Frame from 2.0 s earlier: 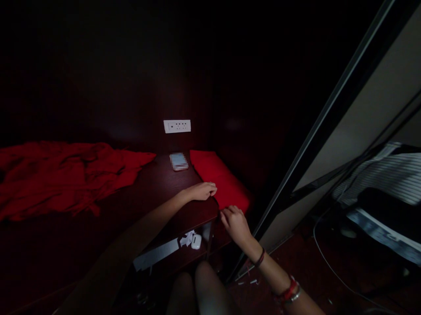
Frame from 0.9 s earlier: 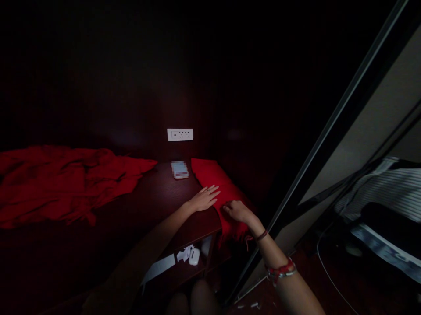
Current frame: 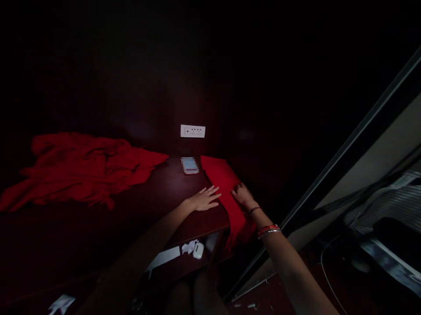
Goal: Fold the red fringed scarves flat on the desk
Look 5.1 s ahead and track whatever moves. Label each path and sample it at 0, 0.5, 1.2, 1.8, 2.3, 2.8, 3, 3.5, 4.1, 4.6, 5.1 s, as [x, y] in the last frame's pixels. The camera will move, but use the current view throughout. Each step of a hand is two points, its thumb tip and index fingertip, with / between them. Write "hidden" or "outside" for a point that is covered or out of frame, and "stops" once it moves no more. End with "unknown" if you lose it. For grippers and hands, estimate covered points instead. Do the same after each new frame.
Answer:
red fringed scarf: [105, 171] [105, 171] [105, 171] [102, 173] [101, 172] [153, 183] [149, 184] [153, 187] [141, 185] [141, 186] [151, 189]
left hand: [217, 205]/[221, 195] [151, 188]/[154, 178] [95, 180]/[79, 169] [77, 180]/[54, 174] [73, 179]/[48, 173] [123, 179]/[112, 164] [143, 191]/[142, 177] [150, 187]/[153, 185] [110, 179]/[99, 170] [110, 188]/[99, 170] [85, 187]/[70, 164]
right hand: [233, 190]/[236, 188] [174, 180]/[174, 181] [157, 181]/[154, 182] [106, 165]/[108, 154] [122, 150]/[119, 151] unknown

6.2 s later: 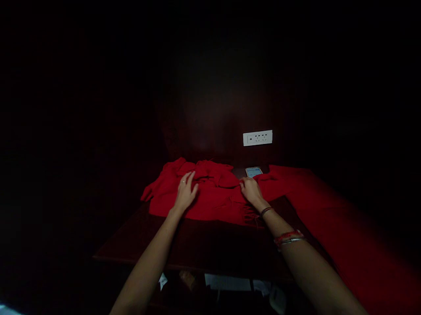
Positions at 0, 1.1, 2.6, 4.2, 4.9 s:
red fringed scarf: [214, 194] [218, 191] [223, 174] [218, 138] [188, 167]
left hand: [192, 189]/[192, 175] [209, 195]/[213, 190] [208, 178]/[208, 169] [174, 91]/[176, 94] [121, 125]/[120, 127]
right hand: [242, 182]/[240, 181] [229, 195]/[228, 192] [256, 151]/[256, 154] [290, 78]/[279, 88] [304, 141]/[306, 140]

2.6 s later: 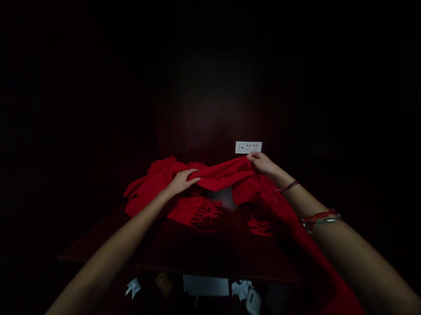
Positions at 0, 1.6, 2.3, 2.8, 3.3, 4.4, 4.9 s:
red fringed scarf: [214, 178] [214, 142] [182, 167] [200, 210] [209, 187] [195, 176] [191, 181]
left hand: [199, 180]/[199, 172] [178, 92]/[179, 95] [115, 116]/[113, 118] unknown
right hand: [247, 159]/[247, 162] [283, 100]/[273, 107] [289, 155]/[290, 155] [266, 182]/[264, 183] [275, 149]/[271, 148] [263, 167]/[255, 164] [278, 180]/[273, 179]

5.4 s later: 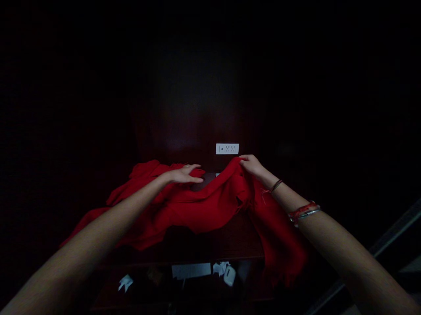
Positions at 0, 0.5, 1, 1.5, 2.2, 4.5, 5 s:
red fringed scarf: [194, 208] [206, 189] [210, 183] [207, 192] [203, 194] [221, 188] [227, 199]
left hand: [200, 183]/[200, 169] [189, 139]/[190, 143] [171, 169]/[175, 164] [169, 170]/[170, 171] [177, 186]/[174, 187] unknown
right hand: [239, 162]/[233, 163] [247, 167]/[249, 165] unknown

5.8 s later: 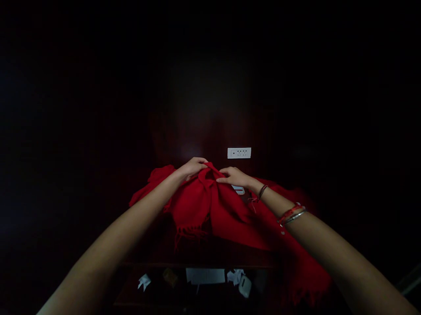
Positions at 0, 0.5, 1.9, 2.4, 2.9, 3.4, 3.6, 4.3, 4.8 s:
red fringed scarf: [224, 208] [232, 191] [205, 202] [215, 215] [206, 221] [207, 221] [209, 219] [204, 219] [200, 216]
left hand: [207, 167]/[210, 168] [179, 175]/[182, 173] [126, 157]/[125, 158] [205, 188]/[208, 184] unknown
right hand: [219, 180]/[217, 177] [253, 139]/[254, 144] [250, 183]/[251, 183] [226, 179]/[224, 179] [236, 215]/[234, 203] [239, 208]/[238, 209] [235, 201]/[234, 202] [220, 207]/[220, 200] [234, 197]/[232, 196]

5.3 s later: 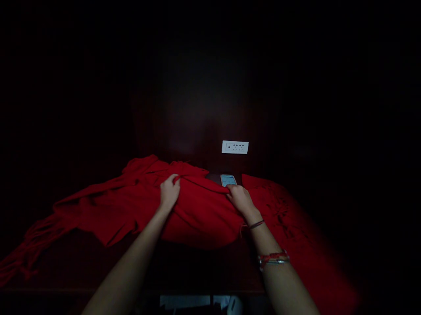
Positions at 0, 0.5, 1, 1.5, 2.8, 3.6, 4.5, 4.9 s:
red fringed scarf: [184, 212] [184, 223] [182, 219] [178, 215] [182, 229] [185, 222] [179, 184] [190, 205]
left hand: [177, 181]/[180, 178] [202, 198]/[207, 195] [190, 194]/[190, 180] [179, 180]/[179, 178] [199, 212]/[203, 206] [189, 206]/[190, 201] [92, 124]/[93, 128] [140, 139]/[138, 142]
right hand: [226, 193]/[225, 191] [222, 197]/[221, 191] [223, 195]/[220, 187] [223, 194]/[222, 191] [279, 219]/[271, 216] [257, 194]/[256, 195] [326, 136]/[323, 138] [289, 157]/[287, 157]

